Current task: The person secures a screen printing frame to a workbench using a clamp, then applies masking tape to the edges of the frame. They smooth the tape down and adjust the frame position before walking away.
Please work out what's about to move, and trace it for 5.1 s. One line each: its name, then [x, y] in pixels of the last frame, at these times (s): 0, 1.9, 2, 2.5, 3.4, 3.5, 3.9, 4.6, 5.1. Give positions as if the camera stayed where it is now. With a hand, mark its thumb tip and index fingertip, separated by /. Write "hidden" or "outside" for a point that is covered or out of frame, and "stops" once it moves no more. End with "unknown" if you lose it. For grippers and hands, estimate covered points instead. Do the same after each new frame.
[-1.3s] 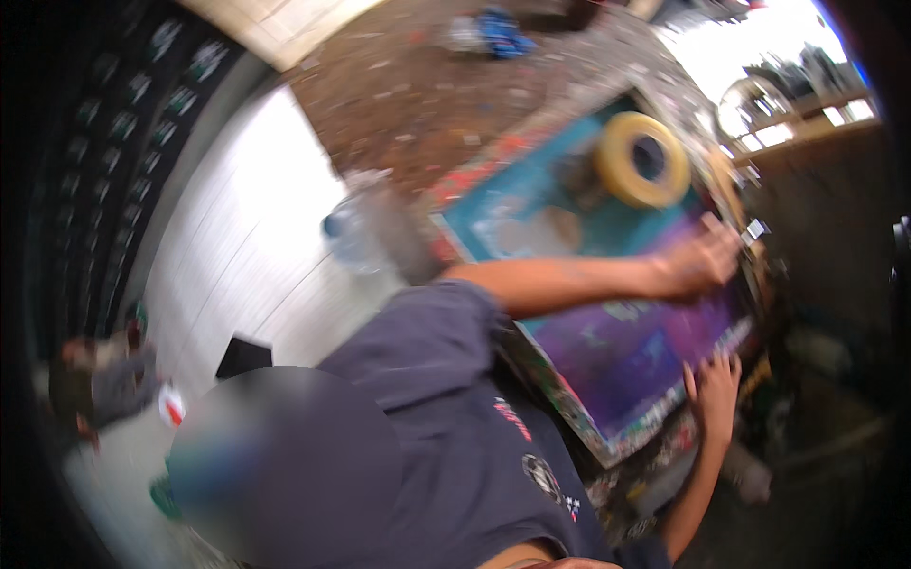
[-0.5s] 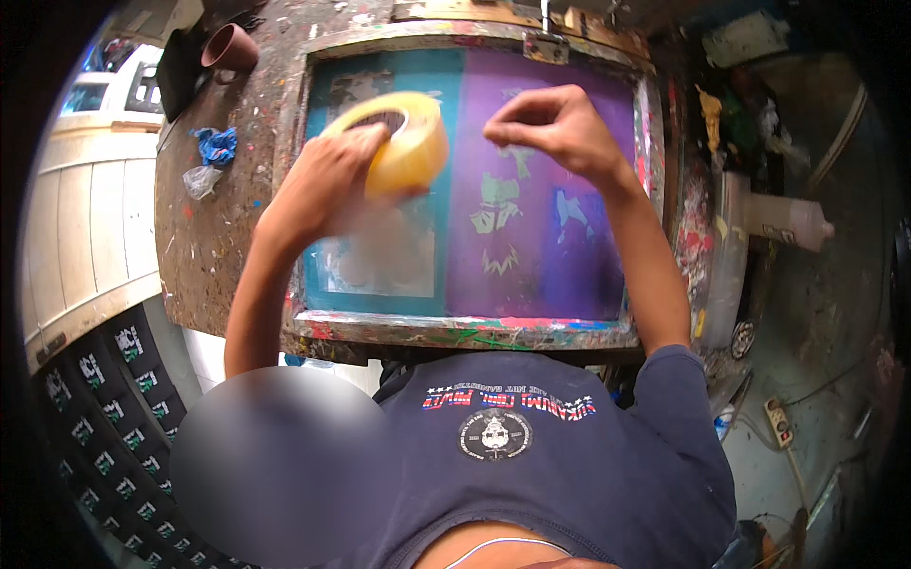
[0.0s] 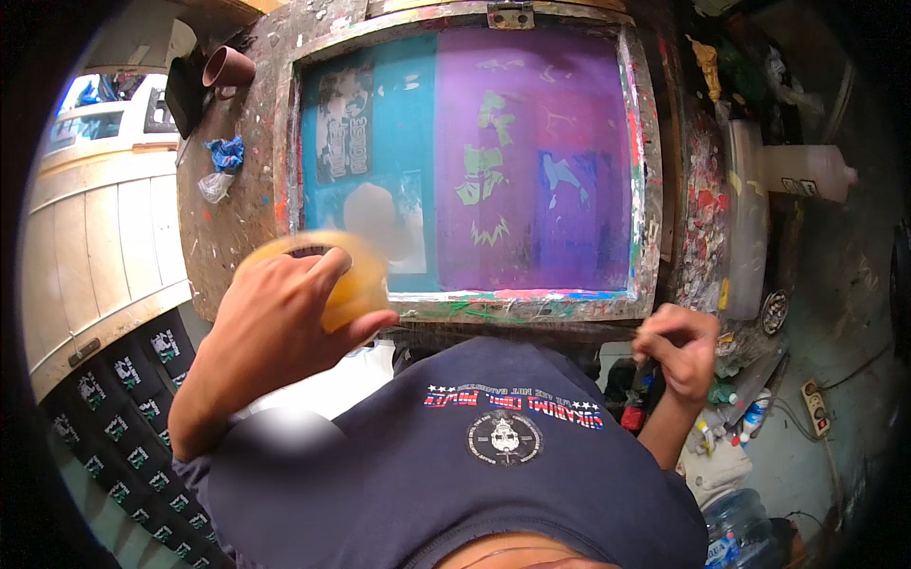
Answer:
yellowish packing tape roll: [316, 282] [357, 130] stops
clear tape strip: [512, 324] [566, 282] [566, 281] [563, 282] [574, 286] [568, 278] [561, 275] [560, 274] [548, 272]
left hand: [384, 323]/[347, 271] [514, 310]/[517, 261] [508, 290]/[505, 270] [502, 282]/[494, 281] [501, 284]/[498, 280] [504, 280]/[497, 277] [507, 270]/[495, 273] [510, 270]/[491, 272] [524, 281]/[501, 253]
right hand: [643, 337]/[647, 338] [615, 316]/[607, 288] [630, 297]/[624, 278] [627, 294]/[623, 283] [647, 291]/[651, 285] [635, 285]/[639, 282] [621, 278]/[629, 275] [617, 274]/[625, 274] [586, 273]/[606, 258]

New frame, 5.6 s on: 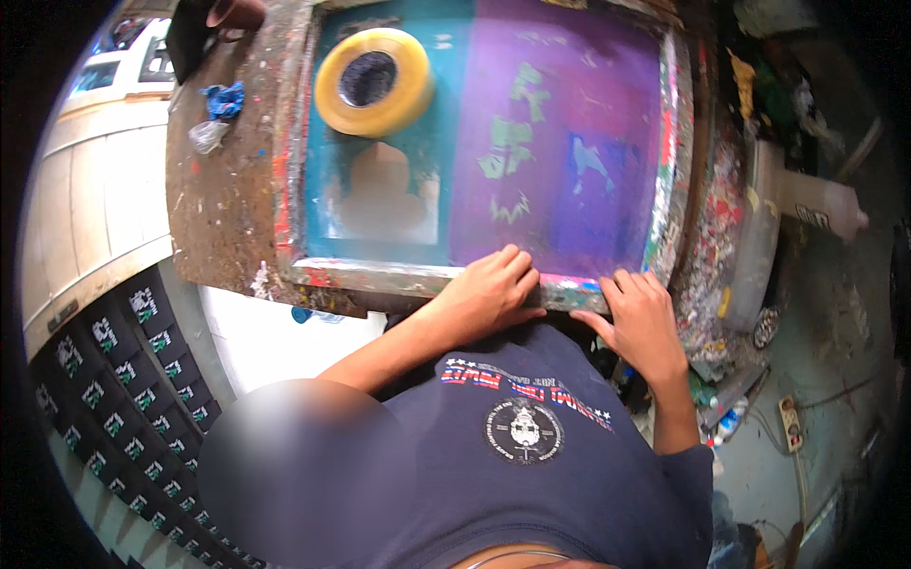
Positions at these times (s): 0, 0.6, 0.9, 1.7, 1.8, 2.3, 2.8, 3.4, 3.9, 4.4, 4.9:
yellowish packing tape roll: [374, 83] [372, 81] [411, 150] [260, 284] [230, 377] [226, 396] [344, 38] [357, 53] stops
clear tape strip: hidden hidden hidden [629, 405] [621, 433] [660, 404] [702, 258] [637, 111] [605, 122] [597, 112] [600, 109]
left hand: [535, 313]/[526, 279] [409, 128]/[384, 98] [422, 215]/[399, 158] [368, 434]/[405, 425] [403, 539]/[408, 550] outside [397, 58]/[407, 27] [596, 184]/[593, 135] [545, 112]/[535, 111] [539, 111]/[528, 105] [544, 110]/[533, 91]
right hand: [581, 314]/[609, 290] [434, 76]/[422, 38] [491, 129]/[486, 118] [725, 402]/[749, 409] [745, 449]/[761, 454] [736, 353]/[744, 358] [748, 260]/[749, 236] [695, 128]/[693, 94] [672, 138]/[673, 130] [659, 140]/[666, 125] [660, 142]/[668, 115]

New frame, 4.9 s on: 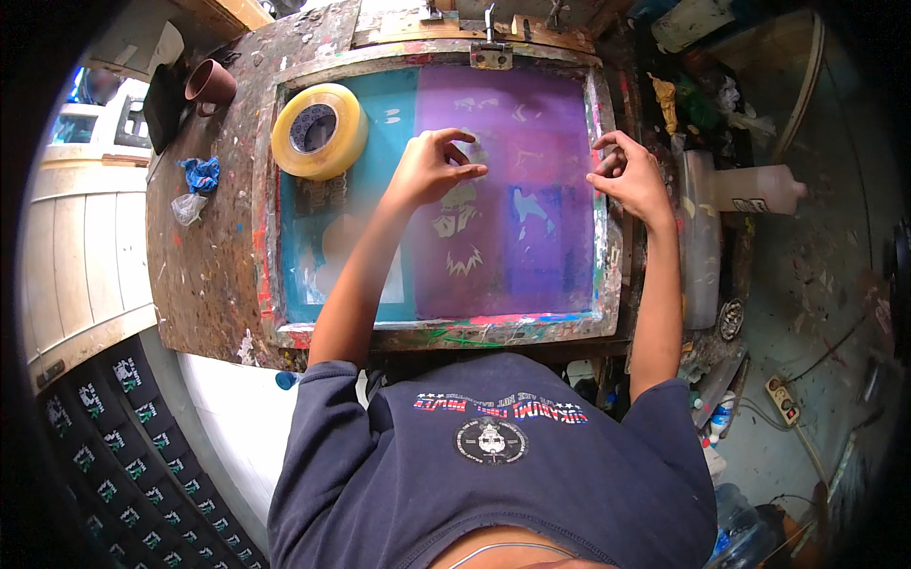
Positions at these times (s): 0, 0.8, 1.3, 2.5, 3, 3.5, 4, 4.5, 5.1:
clear tape strip: [535, 158] [535, 158] [533, 159] [531, 149] [537, 156] [512, 168] hidden hidden hidden
left hand: [485, 168]/[474, 152] [488, 170]/[467, 141] [489, 173]/[467, 142] [476, 159]/[458, 137] [504, 199]/[498, 158] [445, 179]/[421, 141] [368, 164]/[335, 134] [377, 166]/[346, 135] [377, 154]/[351, 139]
right hand: [593, 177]/[597, 150] [593, 179]/[588, 144] [592, 182]/[585, 144] [590, 167]/[588, 147] [555, 192]/[583, 166] [550, 159]/[575, 147] [373, 116]/[360, 84] [383, 108]/[378, 92] [383, 92]/[379, 76]

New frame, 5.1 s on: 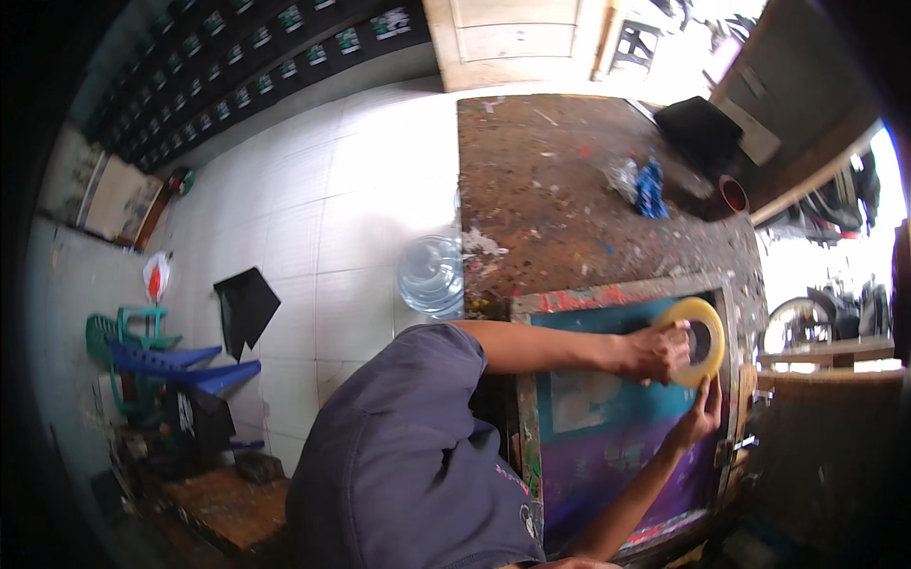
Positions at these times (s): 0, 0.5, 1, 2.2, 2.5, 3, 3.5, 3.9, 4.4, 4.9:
yellowish packing tape roll: [689, 341] [622, 405] [577, 419] [564, 466] [561, 472] [570, 482] [608, 427] [667, 529] [626, 505] [716, 363]
clear tape strip: hidden hidden hidden hidden hidden hidden [562, 517] outside outside outside
left hand: [659, 379]/[675, 360] [601, 473]/[610, 433] [563, 487]/[567, 449] [516, 503]/[543, 483] [496, 491]/[534, 479] [511, 494]/[555, 473] [587, 463]/[613, 421] outside outside [687, 391]/[705, 406]
right hand: [706, 380]/[715, 370] [674, 415]/[673, 411] [631, 427]/[635, 424] [586, 502]/[600, 494] [566, 509]/[579, 506] [554, 520]/[570, 525] outside outside outside outside

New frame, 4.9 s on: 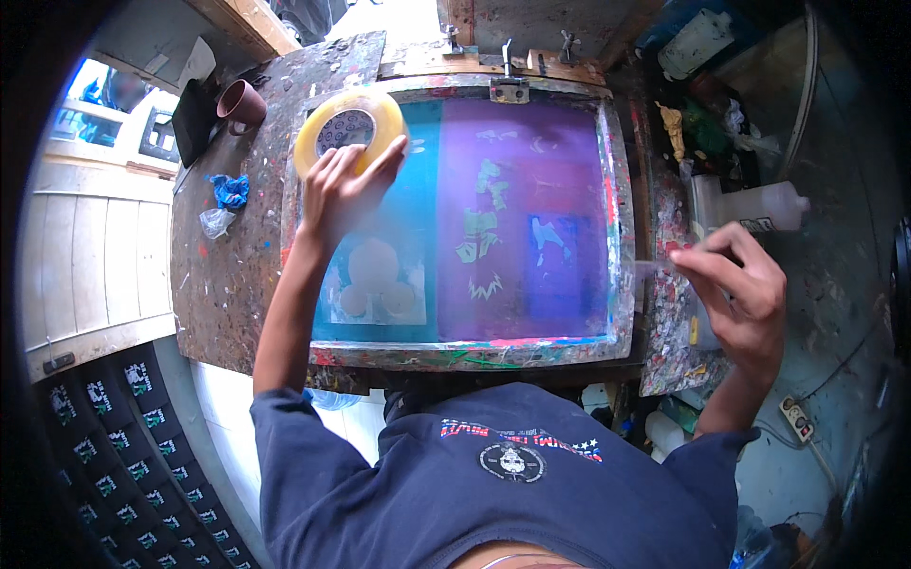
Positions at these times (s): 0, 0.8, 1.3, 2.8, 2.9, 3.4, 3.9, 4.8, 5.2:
yellowish packing tape roll: [350, 137] [362, 151] stops
clear tape strip: [643, 269] [574, 181] [544, 171] [539, 173] [540, 171] [543, 179] [536, 173] hidden hidden
left hand: [388, 167]/[401, 145] [513, 221]/[508, 209] [486, 175]/[470, 157] [484, 180]/[457, 154] [483, 177]/[458, 153] [513, 215]/[506, 183] [499, 189]/[475, 152] [399, 183]/[375, 154] [399, 184]/[376, 159]
right hand: [692, 278]/[684, 256] [636, 153]/[632, 143] [605, 185]/[606, 171] [600, 188]/[606, 167] [600, 190]/[606, 168] [563, 206]/[589, 183] [561, 190]/[593, 167] [409, 151]/[404, 124] [411, 150]/[412, 132]

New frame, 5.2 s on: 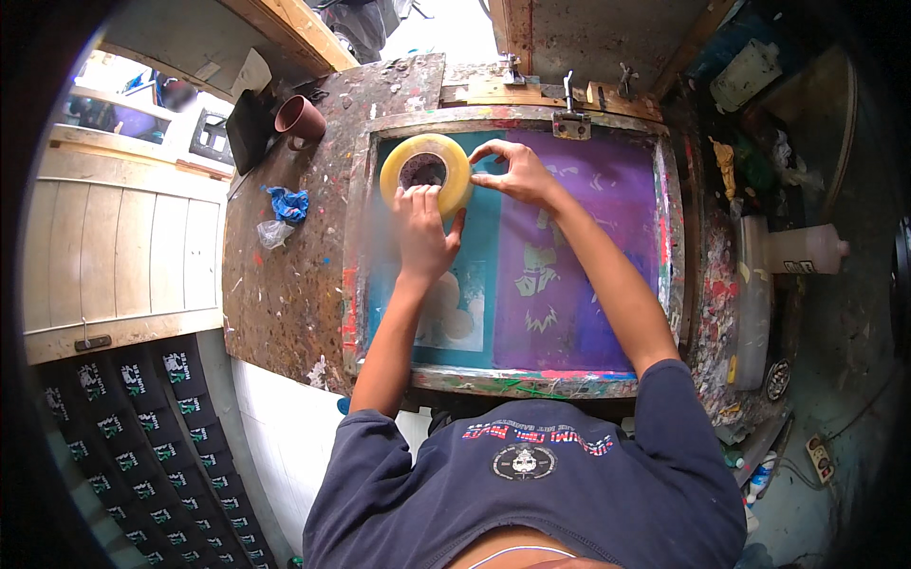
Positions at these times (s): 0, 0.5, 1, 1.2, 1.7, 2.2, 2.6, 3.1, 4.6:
yellowish packing tape roll: [426, 175] [435, 191] [505, 317] [456, 306] [392, 405] [405, 400] [418, 165] [423, 173] [423, 173]
clear tape strip: hidden hidden [583, 317] [568, 327] [678, 507] [645, 405] [701, 320] [751, 292] [608, 193]
left hand: [461, 212]/[439, 186] [461, 235]/[440, 204] [523, 335]/[488, 311] [487, 332]/[447, 304] outside/[380, 517] [462, 562]/[407, 508] [462, 179]/[451, 161] [632, 265]/[631, 224] [553, 205]/[544, 198]
right hand: [474, 179]/[474, 160] [481, 187]/[479, 174] [616, 315]/[615, 313] [666, 338]/[667, 336] [752, 456]/[784, 457] [676, 338]/[692, 333] [753, 331]/[766, 328] [796, 345]/[810, 343] [663, 194]/[668, 192]

